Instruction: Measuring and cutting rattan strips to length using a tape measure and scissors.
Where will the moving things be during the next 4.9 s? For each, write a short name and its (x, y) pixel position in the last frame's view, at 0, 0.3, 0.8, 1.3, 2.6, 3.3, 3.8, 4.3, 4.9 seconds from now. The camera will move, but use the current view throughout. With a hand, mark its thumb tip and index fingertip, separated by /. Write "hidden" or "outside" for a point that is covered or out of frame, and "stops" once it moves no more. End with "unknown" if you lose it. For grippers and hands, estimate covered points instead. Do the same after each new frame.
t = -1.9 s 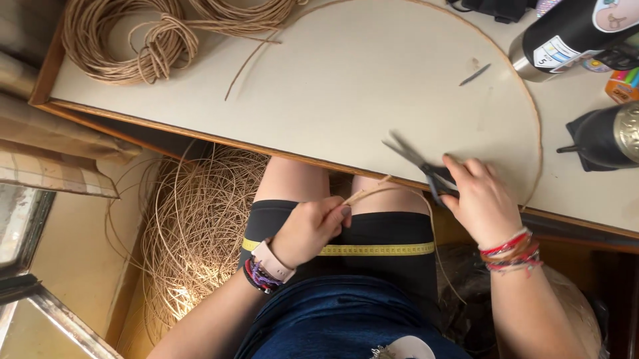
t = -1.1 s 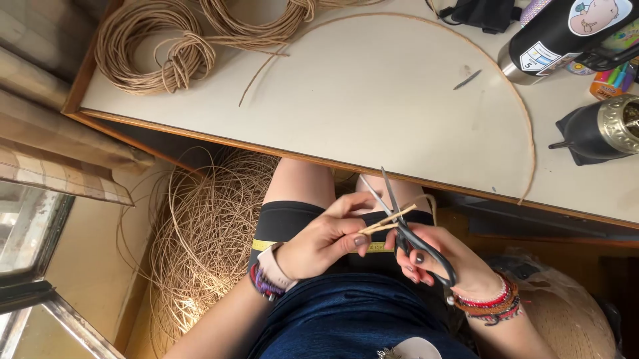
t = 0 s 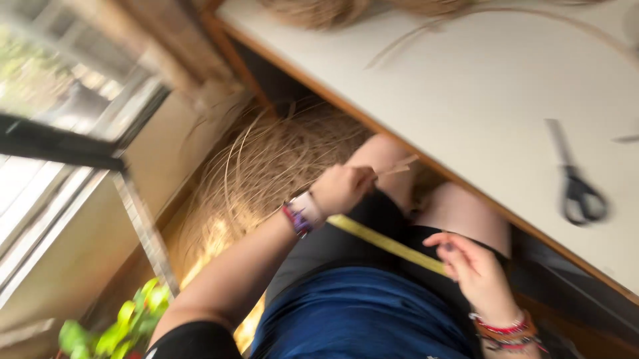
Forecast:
yellow tape measure: (387, 244) (387, 244) (400, 238) (428, 243) (432, 234) (391, 222) (414, 239) (432, 281) (431, 272)
long rattan strip: hidden (428, 209) (394, 204) (439, 247) (443, 248) (385, 236) (407, 227) (445, 280) (437, 269)
left hand: (373, 177)/(371, 187) (335, 183)/(340, 154) (383, 236)/(374, 230) (409, 236)/(414, 238) (426, 229)/(429, 221) (367, 184)/(372, 135) (366, 194)/(361, 193) (440, 266)/(441, 248) (367, 228)/(362, 230)
right hand: (443, 247)/(426, 248) (438, 232)/(438, 233) (408, 226)/(409, 225) (475, 271)/(465, 258) (454, 266)/(449, 252) (457, 280)/(446, 280) (491, 296)/(479, 296) (467, 297)/(456, 298) (525, 335)/(514, 334)

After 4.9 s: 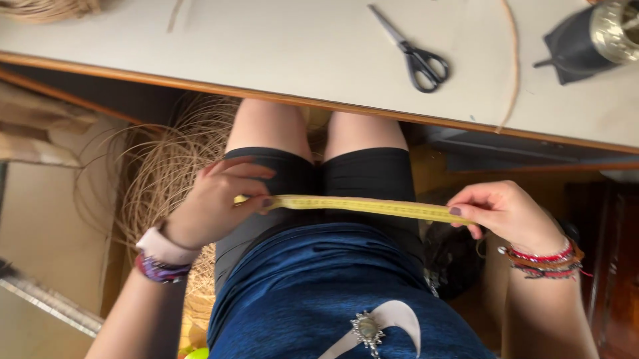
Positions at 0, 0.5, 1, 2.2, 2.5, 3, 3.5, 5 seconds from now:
yellow tape measure: (354, 204) (414, 212) (402, 195) (285, 261) stops
long rattan strip: (354, 198) (400, 213) (387, 202) (399, 182) (366, 170) (354, 167) (373, 190) (337, 150)
left hand: (270, 200)/(269, 204) (395, 214)/(389, 213) (357, 204)/(350, 206) (394, 185)/(392, 200) (362, 147)/(376, 150) (270, 120)/(273, 116) (356, 193)/(363, 175) (251, 159)/(250, 167)
right hand: (453, 211)/(446, 215) (412, 215)/(406, 217) (452, 212)/(444, 210) (406, 180)/(397, 193) (375, 169)/(366, 187) (439, 194)/(427, 201) (397, 186)/(389, 190) (448, 171)/(433, 173)

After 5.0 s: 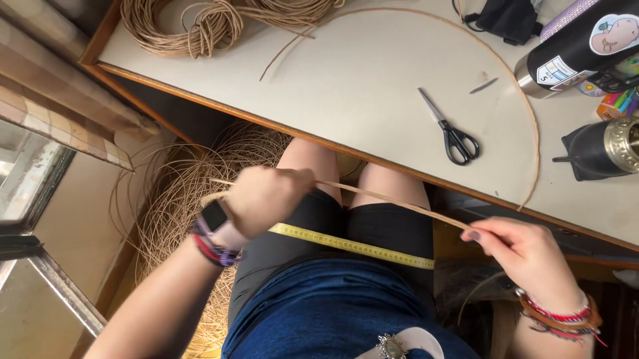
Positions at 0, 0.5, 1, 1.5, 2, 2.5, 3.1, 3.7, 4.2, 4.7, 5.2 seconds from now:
yellow tape measure: (344, 244) (344, 244) (344, 244) (344, 244) (344, 244) (344, 244) (344, 244) (344, 244) (344, 244) (344, 244) (352, 223)
long rattan strip: (379, 196) (409, 218) (402, 197) (362, 167) (308, 205) (287, 208) (362, 207) (372, 209) (349, 196) (279, 152) (272, 177)
left hand: (305, 190)/(301, 197) (396, 219)/(392, 221) (403, 180)/(416, 199) (286, 93)/(295, 90) (397, 233)/(405, 213) (359, 200)/(356, 196) (335, 207)/(346, 183) (336, 208)/(350, 201) (302, 187)/(313, 179) (285, 193)/(282, 162) (337, 213)/(332, 213)
right hand: (476, 234)/(462, 234) (425, 216)/(416, 227) (401, 204)/(395, 185) (441, 229)/(434, 242) (427, 233)/(431, 243) (430, 243)/(431, 248) (429, 234)/(432, 240) (435, 226)/(423, 235) (414, 213)/(404, 219) (366, 181)/(364, 188) (377, 204)/(374, 212)

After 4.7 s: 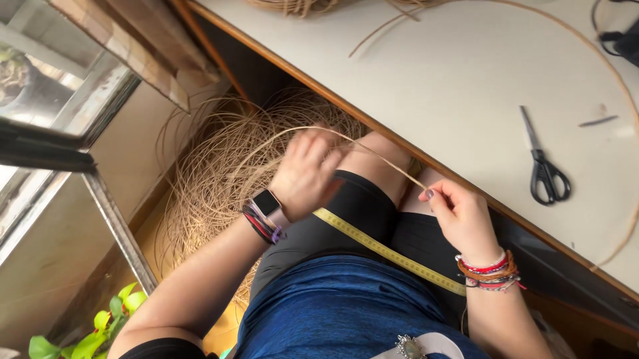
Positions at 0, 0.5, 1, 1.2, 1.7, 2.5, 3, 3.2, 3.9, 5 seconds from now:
yellow tape measure: (384, 251) (410, 237) (441, 250) (430, 232) (434, 240) (435, 212) (426, 204) (421, 203) (399, 199) (401, 242)
long rattan strip: (344, 138) (330, 162) (367, 155) (388, 161) (387, 164) (365, 142) (349, 162) (351, 163) (297, 113) (359, 244)
left hand: (340, 182)/(349, 152) (395, 222)/(389, 220) (441, 245)/(438, 250) (391, 209)/(398, 218) (413, 231)/(417, 235) (438, 217)/(433, 222) (426, 204)/(436, 224) (441, 202)/(441, 229) (324, 125)/(322, 147) (375, 204)/(376, 182)
right hand: (429, 194)/(424, 199) (435, 222)/(428, 228) (469, 234)/(453, 237) (485, 247)/(479, 255) (476, 242)/(460, 248) (454, 217)/(442, 204) (444, 208)/(433, 192) (436, 204)/(426, 192) (491, 262)/(479, 258) (466, 275)/(457, 272)

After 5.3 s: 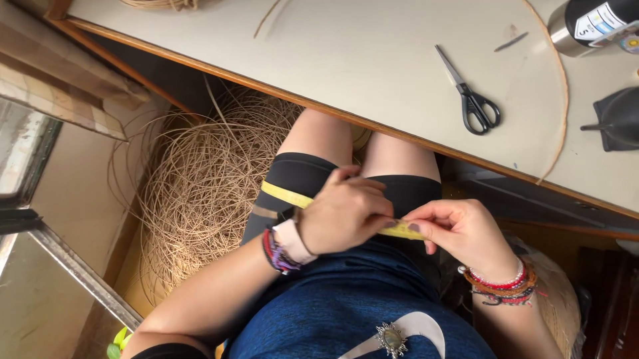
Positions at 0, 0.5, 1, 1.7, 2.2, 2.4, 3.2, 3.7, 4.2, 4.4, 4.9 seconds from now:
black-handled scissors: (463, 90) (463, 90) (463, 90) (463, 90) (463, 90) (463, 90) (446, 123) (430, 189) (402, 191) (404, 200) (443, 118)
yellow tape measure: (397, 229) (380, 223) (365, 214) (355, 218) (360, 217) stops
long rattan strip: (397, 221) (376, 213) (366, 208) (355, 211) (380, 211) (372, 201) (387, 142) (395, 129) (400, 172) (394, 184) (391, 172)
left hand: (393, 223)/(385, 225) (321, 202)/(321, 207) (322, 202)/(320, 202) (314, 208)/(307, 209) (375, 211)/(367, 215) (359, 199)/(355, 201) (371, 147)/(368, 151) (372, 140)/(378, 150) (394, 178)/(390, 198) (391, 190)/(378, 212) (390, 181)/(382, 198)
right hand: (414, 226)/(405, 225) (445, 234)/(433, 233) (416, 232)/(406, 219) (404, 225)/(397, 221) (385, 217)/(382, 215) (396, 203)/(385, 192) (454, 155)/(458, 126) (426, 227)/(417, 206) (393, 228)/(390, 210) (396, 229)/(391, 225) (459, 143)/(456, 126)

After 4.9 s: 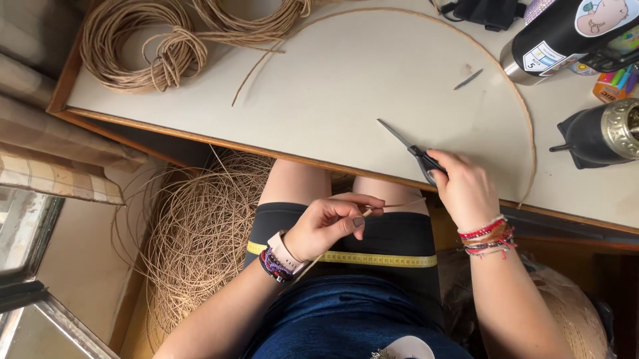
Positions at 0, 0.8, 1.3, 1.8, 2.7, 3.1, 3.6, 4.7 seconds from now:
long rattan strip: (365, 213) (360, 270) (360, 279) (364, 225) (310, 244) (342, 220) (369, 212) (377, 224)
left hand: (365, 222)/(361, 239) (391, 196)/(395, 192) (379, 201)/(378, 216) (316, 188)/(271, 141) (394, 251)/(372, 255) (307, 220)/(316, 192) (287, 212)/(279, 214) (325, 189)/(325, 190)
right hand: (435, 173)/(429, 157) (398, 212)/(383, 229) (403, 230)/(395, 241) (450, 250)/(439, 256) (416, 256)/(414, 263) (474, 249)/(464, 251) (511, 247)/(501, 248) (484, 258)/(478, 259)

